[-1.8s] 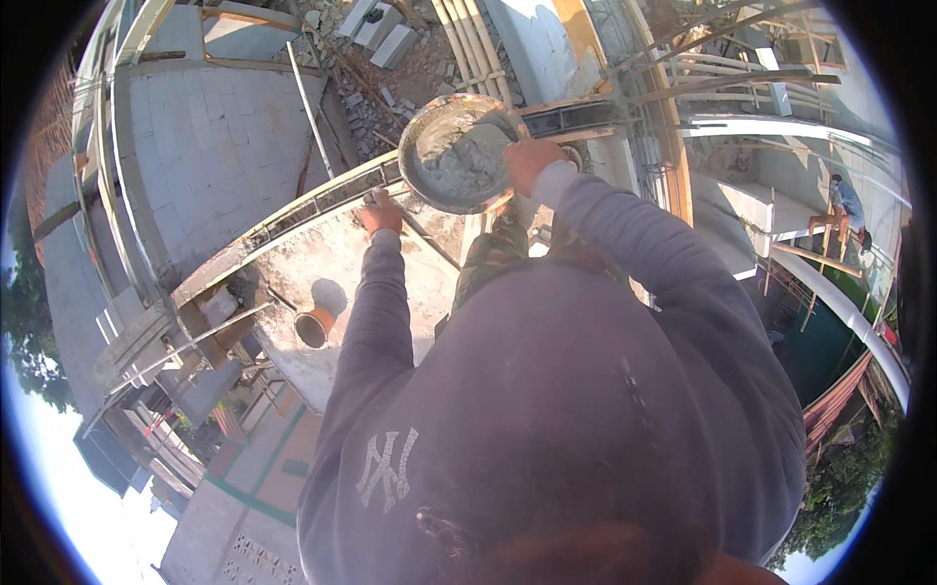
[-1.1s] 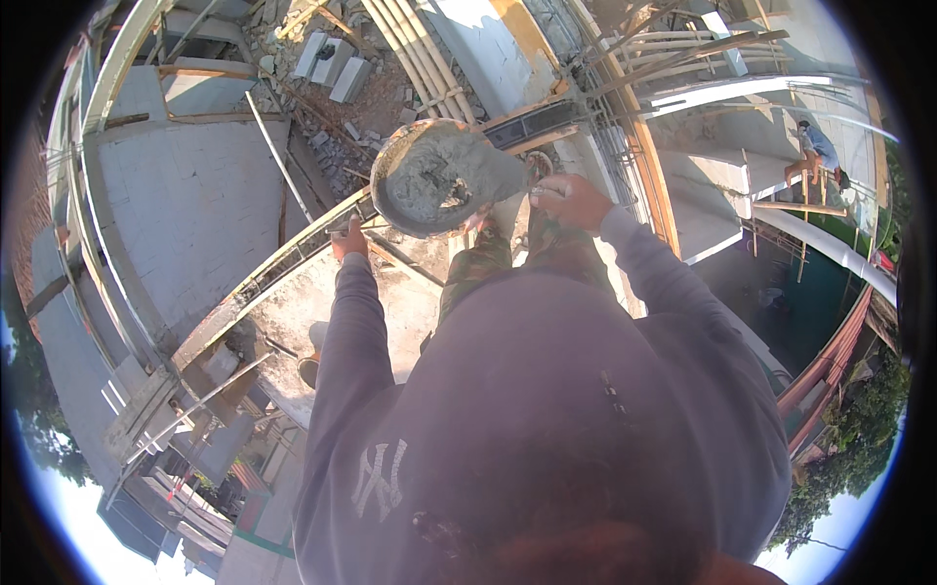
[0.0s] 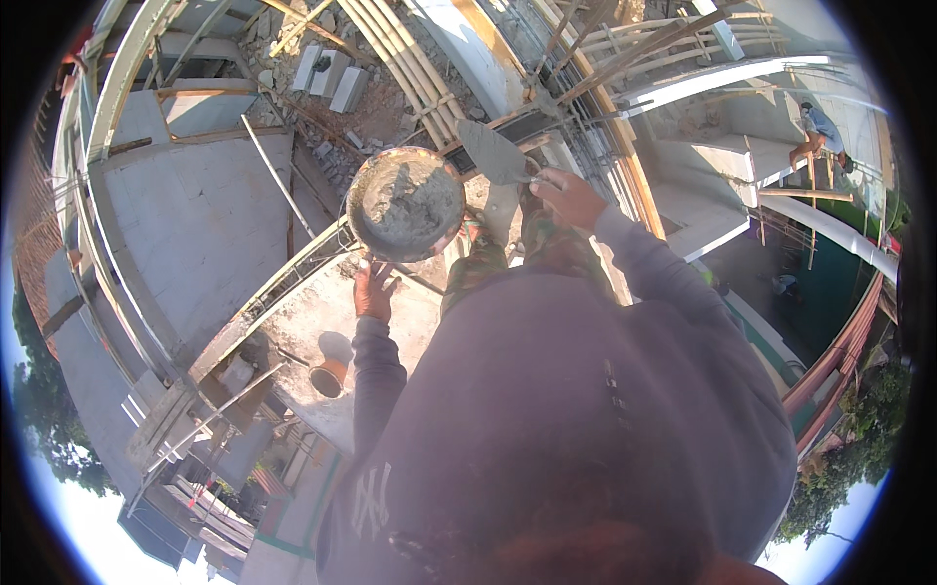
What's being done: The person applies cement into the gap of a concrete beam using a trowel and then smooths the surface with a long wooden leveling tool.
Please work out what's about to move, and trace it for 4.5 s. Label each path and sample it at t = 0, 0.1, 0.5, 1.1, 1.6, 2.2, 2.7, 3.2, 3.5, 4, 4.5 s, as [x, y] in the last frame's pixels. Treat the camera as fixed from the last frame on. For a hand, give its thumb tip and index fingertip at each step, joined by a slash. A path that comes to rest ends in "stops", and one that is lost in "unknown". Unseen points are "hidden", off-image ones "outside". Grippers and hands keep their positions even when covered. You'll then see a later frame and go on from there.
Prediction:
pointed cement trowel: [496, 155] [524, 144] [555, 141] [555, 140] [570, 132] [497, 186] [448, 208] [484, 181] [556, 112] [484, 172] [450, 203]
left hand: [361, 268]/[371, 252] [368, 270]/[376, 256] [369, 287]/[367, 288] [343, 269]/[363, 262] [358, 258]/[367, 254] [367, 235]/[366, 226] [380, 234]/[372, 217] [366, 248]/[361, 232] [368, 254]/[357, 249] [370, 237]/[369, 219] [385, 233]/[380, 211]
right hand: [535, 189]/[535, 184] [551, 172]/[549, 177] [561, 158]/[554, 170] [556, 159]/[548, 172] [583, 142]/[577, 156] [540, 216]/[551, 195] [476, 224]/[486, 210] [529, 210]/[535, 215] [576, 134]/[576, 148] [527, 202]/[533, 182] [477, 226]/[484, 214]

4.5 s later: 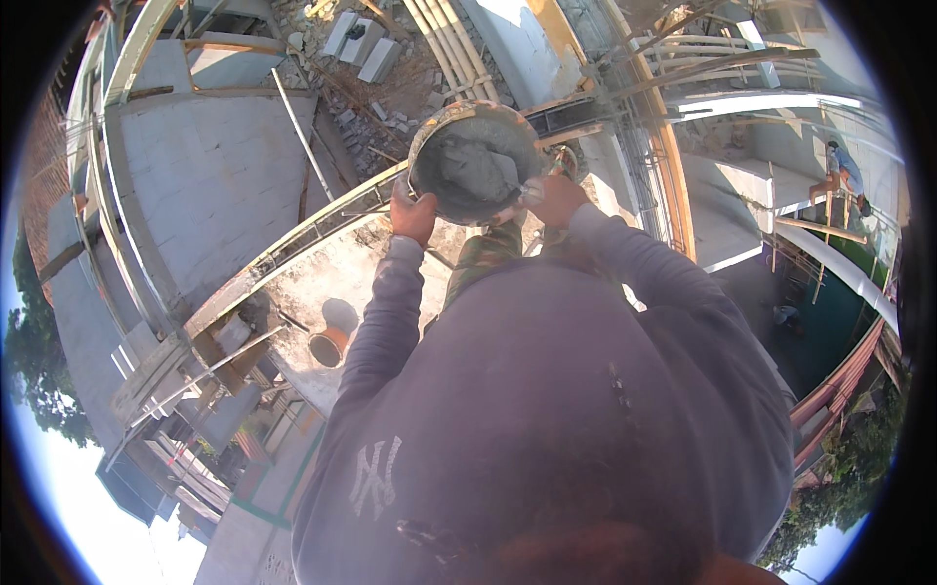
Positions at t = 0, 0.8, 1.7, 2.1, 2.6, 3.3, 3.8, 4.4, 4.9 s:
round cement bucket: [473, 162] [439, 173] [476, 163] [452, 167] [435, 177] [475, 162] [454, 167] [442, 173] [478, 159]
pointed cement trowel: [498, 174] [614, 101] [493, 170] [512, 179] [613, 103] [488, 161] [504, 179] [608, 116] [508, 149]
left hand: [427, 196]/[423, 173] [399, 234]/[395, 219] [438, 202]/[422, 179] [411, 208]/[412, 190] [394, 221]/[391, 209] [439, 203]/[428, 186] [424, 218]/[421, 200] [408, 219]/[409, 204] [451, 207]/[441, 187]
right hand: [524, 201]/[530, 191] [638, 124]/[632, 139] [517, 190]/[523, 180] [557, 211]/[558, 197] [635, 122]/[628, 135] [515, 184]/[518, 171] [551, 212]/[550, 202] [633, 148]/[624, 155] [540, 176]/[545, 165]

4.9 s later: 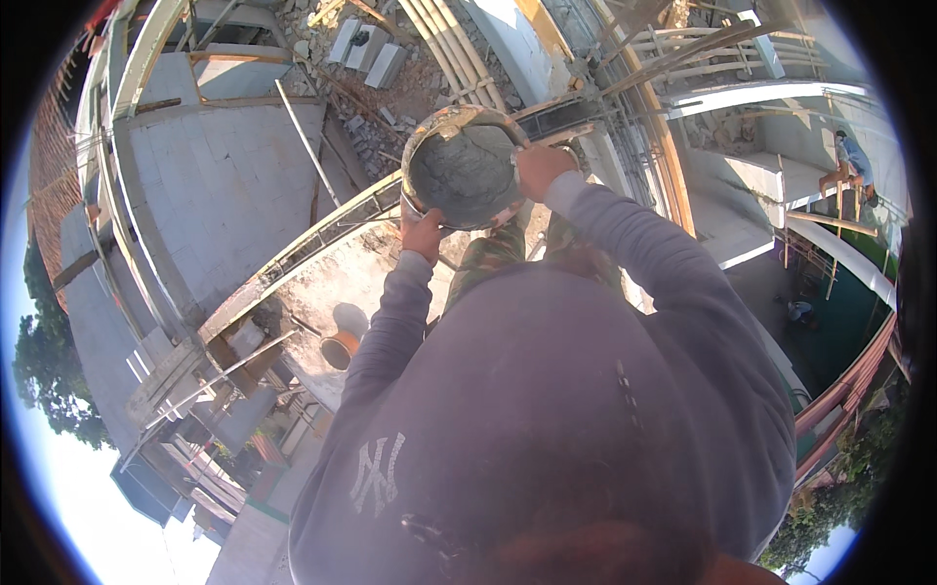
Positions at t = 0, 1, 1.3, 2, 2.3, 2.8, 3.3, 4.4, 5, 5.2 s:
round cement bucket: [466, 167] [428, 186] [437, 181] [466, 172] [446, 174] [427, 187] [432, 183] [435, 180] [450, 170] [469, 164]
pointed cement trowel: [495, 155] [599, 98] [566, 128] [479, 184] [482, 182] [596, 99] [576, 129] [594, 121] [525, 141] [501, 139]
left hand: [442, 215]/[431, 195] [405, 229]/[406, 222] [412, 234]/[404, 209] [444, 217]/[429, 193] [423, 226]/[421, 211] [409, 232]/[407, 218] [411, 236]/[409, 218] [407, 233]/[409, 221] [427, 217]/[421, 196] [442, 207]/[431, 180]
right hand: [528, 180]/[533, 168] [624, 126]/[617, 137] [601, 170]/[596, 168] [520, 206]/[524, 197] [530, 219]/[531, 203] [617, 129]/[611, 140] [602, 168]/[595, 169] [593, 141]/[588, 150] [571, 185]/[578, 166] [537, 170]/[543, 158]

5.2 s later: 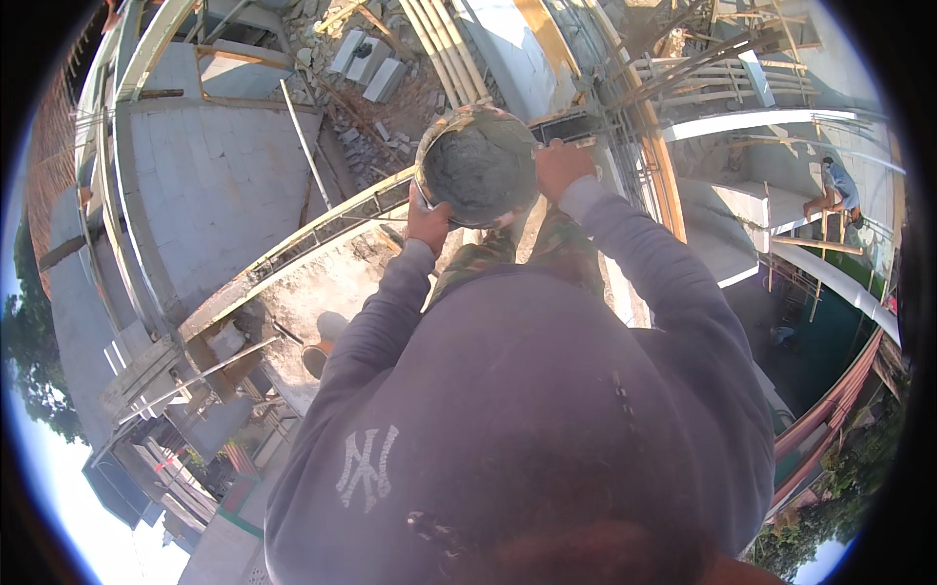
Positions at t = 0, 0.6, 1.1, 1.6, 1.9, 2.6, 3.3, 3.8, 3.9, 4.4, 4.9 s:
round cement bucket: [477, 165] [467, 166] [437, 185] [438, 183] [454, 171] [473, 166] [433, 186] [478, 164] [480, 165] [474, 165] [452, 173]
pointed cement trowel: [511, 143] [489, 177] [573, 126] [586, 137] [538, 138] [499, 174] [600, 110] [516, 143] [499, 163] [492, 173] [599, 123]
left hand: [448, 206]/[438, 179] [433, 203]/[430, 183] [409, 226]/[405, 212] [415, 229]/[411, 209] [432, 218]/[426, 203] [447, 212]/[440, 191] [408, 232]/[408, 213] [447, 208]/[435, 182] [450, 208]/[437, 179] [442, 207]/[430, 180] [420, 226]/[422, 210]
right hand: [544, 175]/[550, 164] [527, 209]/[530, 197] [610, 160]/[607, 166] [615, 174]/[610, 171] [580, 173]/[579, 154] [543, 209]/[546, 199] [616, 132]/[609, 145] [551, 183]/[551, 169] [530, 186]/[534, 176] [531, 211]/[534, 202] [623, 157]/[616, 167]

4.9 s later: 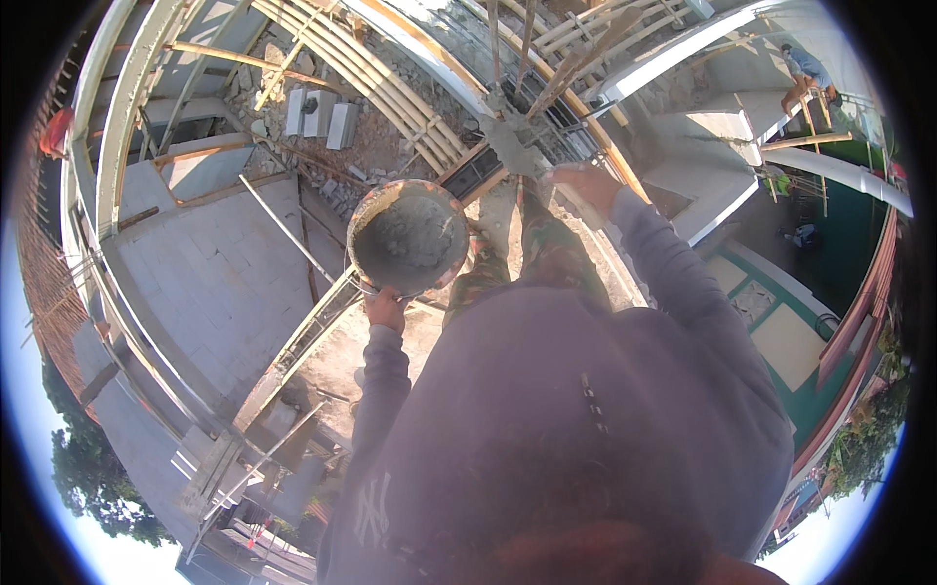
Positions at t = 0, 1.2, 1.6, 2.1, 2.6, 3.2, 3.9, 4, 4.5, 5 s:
round cement bucket: [407, 237] [429, 229] [422, 232] [415, 236] [429, 224] [432, 226] [423, 231] [422, 232] [437, 226] [431, 228]
pointed cement trowel: [514, 151] [448, 235] [462, 229] [514, 138] [452, 196] [457, 228] [510, 147] [497, 172] [458, 231] [455, 237]
left hand: [396, 295]/[392, 281] [413, 276]/[385, 254] [408, 281]/[389, 259] [401, 287]/[382, 269] [411, 275]/[385, 256] [415, 273]/[383, 252] [407, 282]/[381, 259] [409, 282]/[383, 258] [420, 270]/[387, 248] [410, 272]/[384, 248]
right hand: [549, 178]/[548, 187] [488, 251]/[490, 237] [510, 254]/[508, 246] [538, 157]/[534, 170] [495, 215]/[492, 202] [499, 252]/[503, 240] [536, 172]/[534, 183] [531, 203]/[529, 202] [490, 238]/[492, 225] [504, 261]/[506, 248]

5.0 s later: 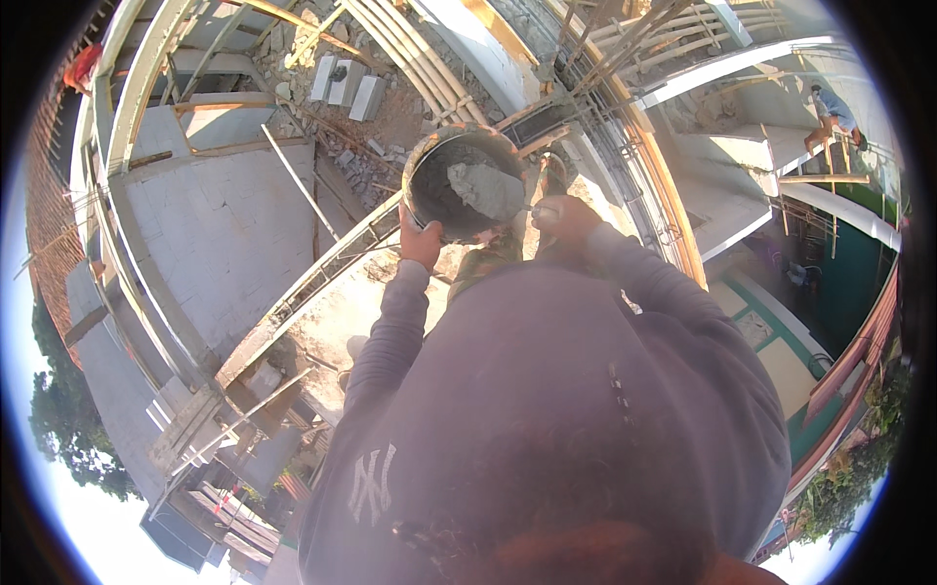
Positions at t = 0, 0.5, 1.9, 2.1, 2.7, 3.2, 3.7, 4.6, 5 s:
pointed cement trowel: [490, 192] [577, 102] [520, 171] [564, 116] [525, 160] [504, 208] [502, 189] [525, 155] [503, 197]
left hand: [437, 223]/[412, 197] [429, 231]/[415, 211] [437, 224]/[423, 196] [438, 225]/[423, 199] [441, 221]/[423, 192] [446, 221]/[429, 187] [441, 216]/[416, 185] [441, 214]/[429, 188] [451, 219]/[434, 183]
right hand: [538, 222]/[540, 211] [593, 117]/[586, 131] [567, 209]/[564, 206] [593, 143]/[586, 155] [569, 197]/[568, 177] [535, 225]/[539, 213] [548, 221]/[552, 215] [565, 197]/[565, 182] [529, 210]/[535, 202]

